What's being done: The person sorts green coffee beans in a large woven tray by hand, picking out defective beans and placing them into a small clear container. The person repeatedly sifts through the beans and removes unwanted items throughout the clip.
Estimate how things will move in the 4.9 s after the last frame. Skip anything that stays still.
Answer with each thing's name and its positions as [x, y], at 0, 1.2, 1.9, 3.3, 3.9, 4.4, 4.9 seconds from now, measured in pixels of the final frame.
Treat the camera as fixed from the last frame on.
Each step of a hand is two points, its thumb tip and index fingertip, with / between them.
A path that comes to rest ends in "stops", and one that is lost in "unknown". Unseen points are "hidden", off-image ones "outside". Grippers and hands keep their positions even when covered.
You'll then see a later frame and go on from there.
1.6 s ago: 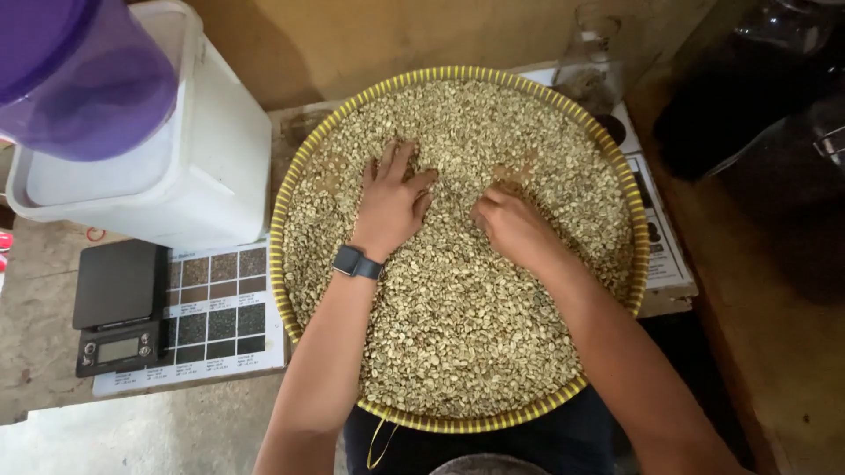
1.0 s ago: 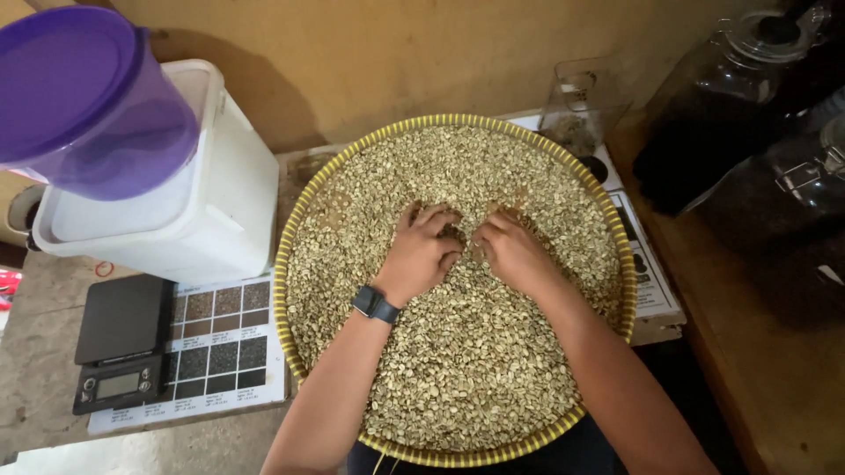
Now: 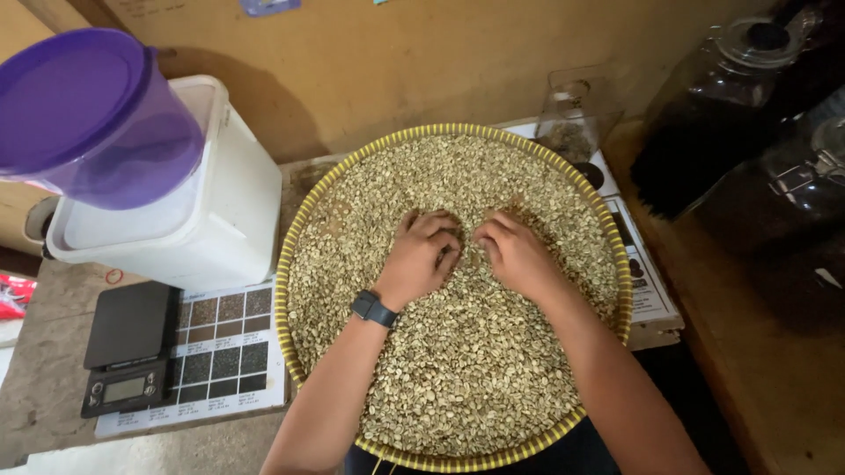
defective coffee bean: [478, 237] [562, 152] hidden hidden hidden hidden hidden
defective coffee bean: hidden hidden hidden hidden [482, 258] [505, 216] [591, 107]
left hand: [460, 251]/[459, 250] [461, 230]/[463, 231] [474, 239]/[474, 240] [452, 232]/[452, 230] [474, 264]/[473, 263] [477, 263]/[471, 261] [475, 241]/[473, 244]
right hand: [479, 240]/[476, 240] [564, 149]/[560, 141] [506, 215]/[502, 216] [486, 259]/[483, 262] [492, 255]/[491, 260] [508, 222]/[510, 224] [593, 105]/[594, 98]

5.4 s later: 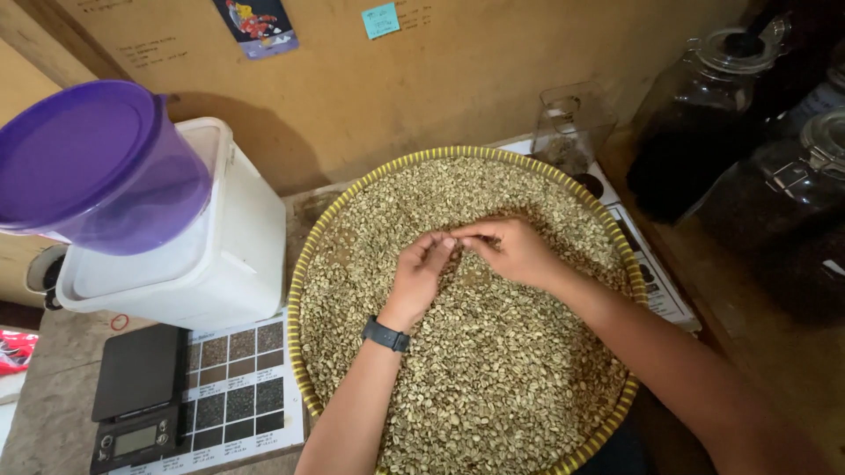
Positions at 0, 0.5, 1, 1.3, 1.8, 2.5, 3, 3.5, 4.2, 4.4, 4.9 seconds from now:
defective coffee bean: [453, 237] [525, 180] hidden hidden hidden hidden hidden hidden hidden hidden hidden
defective coffee bean: hidden hidden hidden hidden [474, 276] [512, 207] [581, 101] hidden hidden hidden hidden
left hand: [447, 239]/[460, 242] [461, 254]/[454, 241] [467, 277]/[472, 276] [462, 279]/[463, 275] [460, 278]/[458, 275] [473, 284]/[470, 281] [476, 285]/[476, 285] [475, 278]/[464, 280] [462, 282]/[458, 281] [459, 288]/[455, 284] [455, 274]/[450, 275]
right hand: [464, 241]/[450, 238] [522, 179]/[527, 183] [550, 163]/[548, 160] [483, 286]/[477, 282] [483, 282]/[486, 286] [518, 209]/[513, 205] [587, 97]/[583, 97] [531, 171]/[505, 162] [487, 240]/[473, 237] [480, 239]/[473, 237] [474, 244]/[467, 246]

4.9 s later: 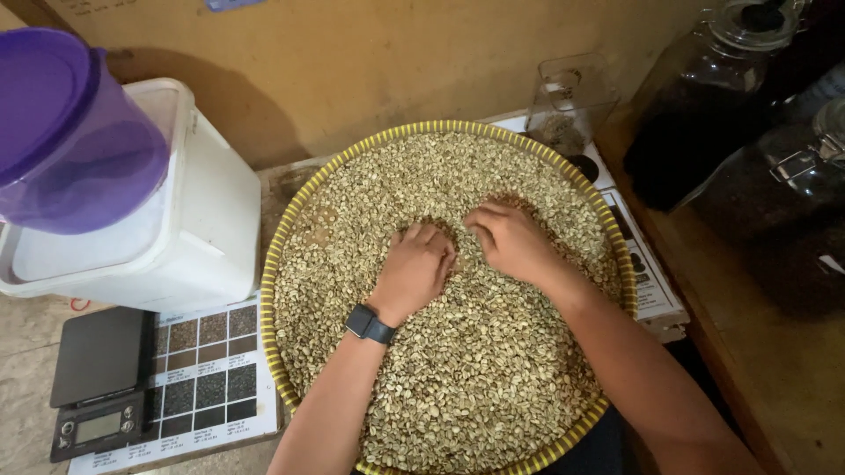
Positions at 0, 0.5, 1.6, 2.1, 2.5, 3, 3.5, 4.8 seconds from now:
defective coffee bean: hidden [453, 234] [562, 109] hidden hidden hidden hidden hidden
left hand: [451, 259]/[447, 259] [450, 239]/[446, 240] [422, 228]/[386, 202] stops
right hand: [473, 228]/[466, 229] [458, 238]/[452, 241] [566, 102]/[567, 108] [533, 118]/[533, 118] [495, 204]/[495, 207] [490, 207]/[494, 205] [583, 92]/[580, 88] [524, 165]/[529, 163]

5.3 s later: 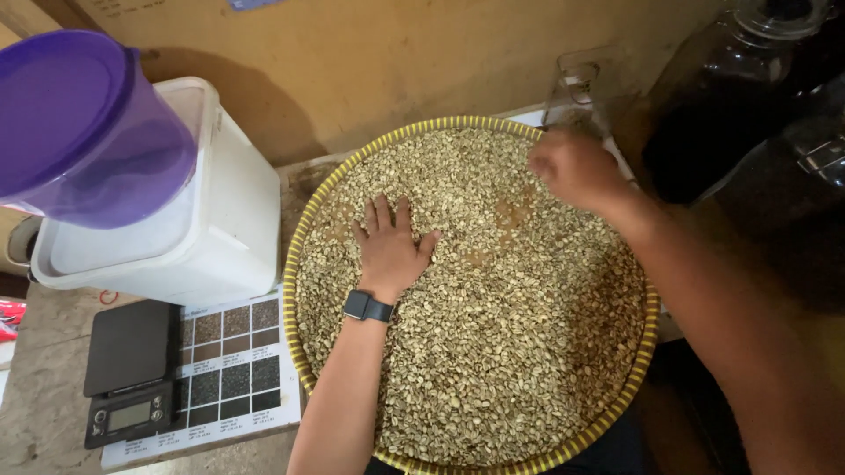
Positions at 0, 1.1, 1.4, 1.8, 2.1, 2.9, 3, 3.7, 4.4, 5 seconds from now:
right hand: [538, 165]/[531, 162] [524, 225]/[523, 228] [518, 224]/[517, 228] [521, 221]/[518, 220] [516, 223]/[515, 215] [632, 34]/[633, 36] [624, 30]/[627, 38] [575, 104]/[594, 97] [569, 119]/[580, 112] [547, 206]/[552, 204]

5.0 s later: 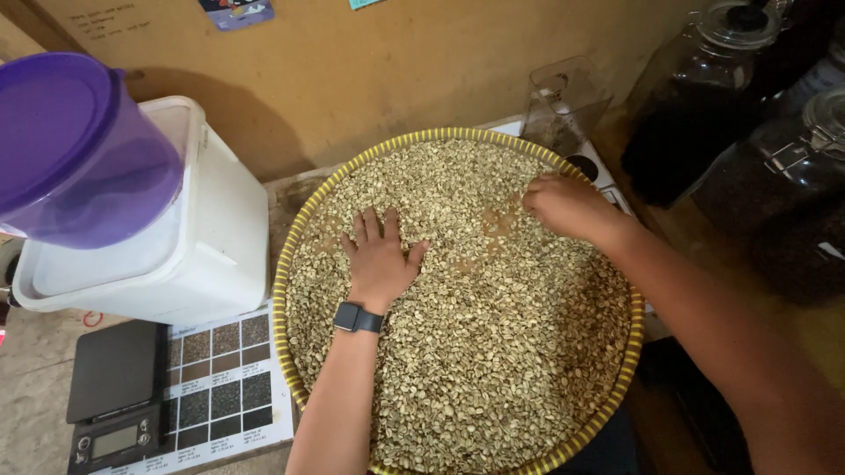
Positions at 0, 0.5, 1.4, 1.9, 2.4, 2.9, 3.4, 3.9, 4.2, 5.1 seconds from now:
right hand: [529, 214]/[534, 212] [527, 217]/[537, 220] [539, 201]/[543, 201] [573, 106]/[565, 99] [558, 119]/[557, 109] [553, 127]/[551, 99] [525, 220]/[525, 223] [528, 227]/[521, 220] stops

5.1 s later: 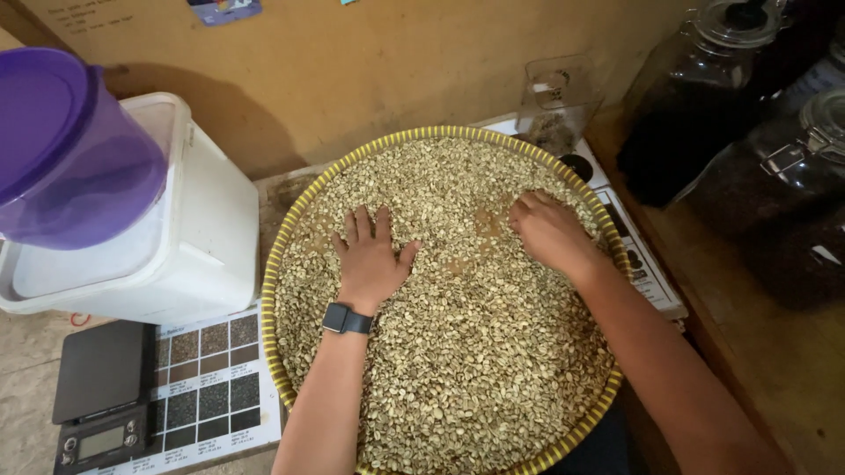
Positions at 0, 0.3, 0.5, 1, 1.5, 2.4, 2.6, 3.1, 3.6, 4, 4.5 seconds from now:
right hand: [518, 229]/[518, 225] [508, 220]/[514, 225] [513, 213]/[512, 210] [588, 91]/[584, 92] [600, 64]/[591, 65] [538, 177]/[531, 158] [519, 222]/[516, 213] [511, 218]/[514, 218] [565, 87]/[569, 79] [470, 241]/[468, 239] [436, 260]/[433, 256]

